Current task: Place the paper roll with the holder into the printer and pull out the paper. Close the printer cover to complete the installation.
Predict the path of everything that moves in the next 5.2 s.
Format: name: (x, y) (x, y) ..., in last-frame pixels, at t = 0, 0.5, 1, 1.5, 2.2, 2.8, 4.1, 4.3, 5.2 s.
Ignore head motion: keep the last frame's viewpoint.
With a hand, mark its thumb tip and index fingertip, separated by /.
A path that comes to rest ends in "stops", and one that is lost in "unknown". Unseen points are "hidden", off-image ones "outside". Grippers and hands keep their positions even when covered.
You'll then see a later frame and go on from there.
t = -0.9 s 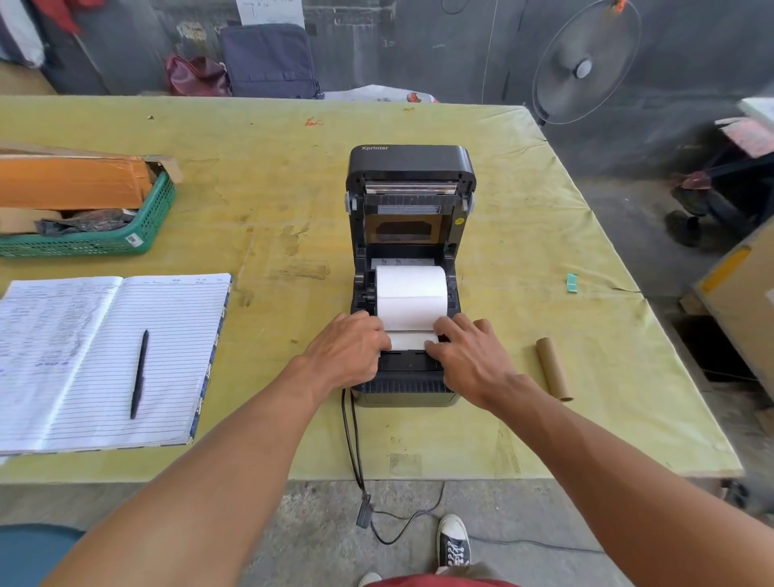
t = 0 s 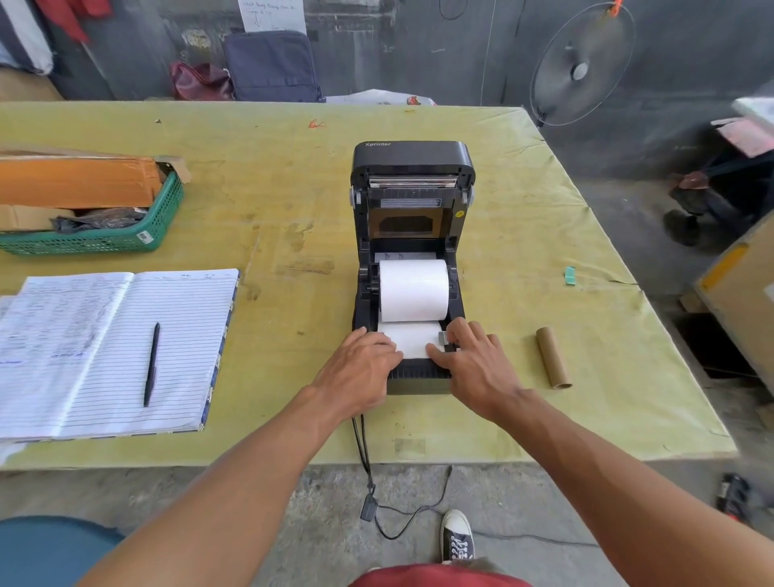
white label paper roll: (412, 300) (414, 304) (416, 306) (419, 311) (417, 324) (414, 325) (400, 319) (415, 443) (415, 443)
left hand: (376, 365)/(400, 354) (365, 350)/(390, 345) (388, 374)/(398, 339) (377, 363)/(396, 361) (387, 395)/(389, 394) (388, 416)/(383, 419) (387, 328)/(392, 333) (379, 245)/(384, 250) (363, 154)/(361, 197)
right hand: (453, 364)/(431, 346) (455, 348)/(435, 331) (451, 359)/(436, 345) (437, 362)/(431, 355) (448, 392)/(440, 393) (443, 421)/(437, 407) (439, 353)/(441, 346) (462, 281)/(463, 287) (466, 164)/(469, 201)

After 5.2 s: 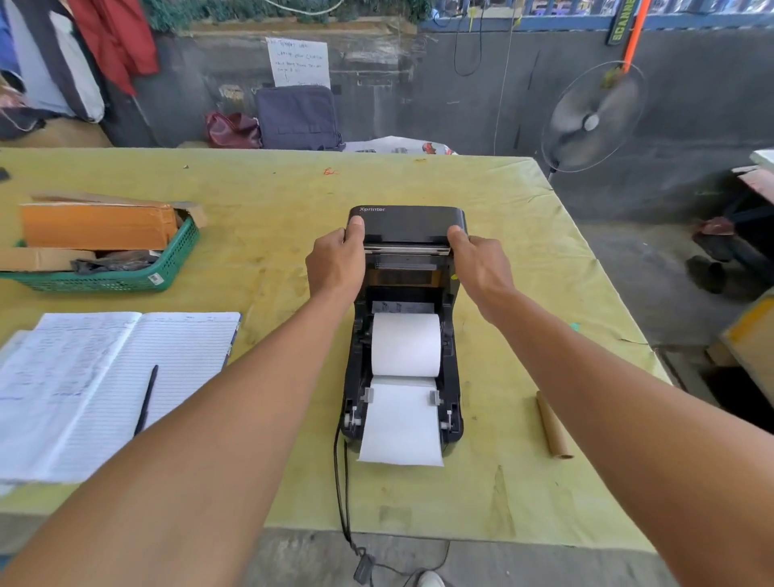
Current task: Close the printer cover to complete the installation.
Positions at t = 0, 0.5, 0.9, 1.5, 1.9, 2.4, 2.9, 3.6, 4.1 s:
black printer cover: (406, 244) (400, 316) (397, 364) (398, 372) stops
left hand: (353, 217)/(348, 259) (338, 320)/(335, 358) (343, 376)/(337, 421) (339, 407)/(333, 451) (341, 404)/(344, 438) (340, 405)/(338, 439) (341, 406)/(344, 439) (342, 405)/(355, 427) (342, 407)/(345, 441)
right hand: (457, 227)/(459, 263) (461, 340)/(452, 348) (451, 378)/(447, 399) (455, 409)/(456, 424) (454, 411)/(446, 428) (454, 411)/(448, 421) (454, 411)/(446, 425) stops

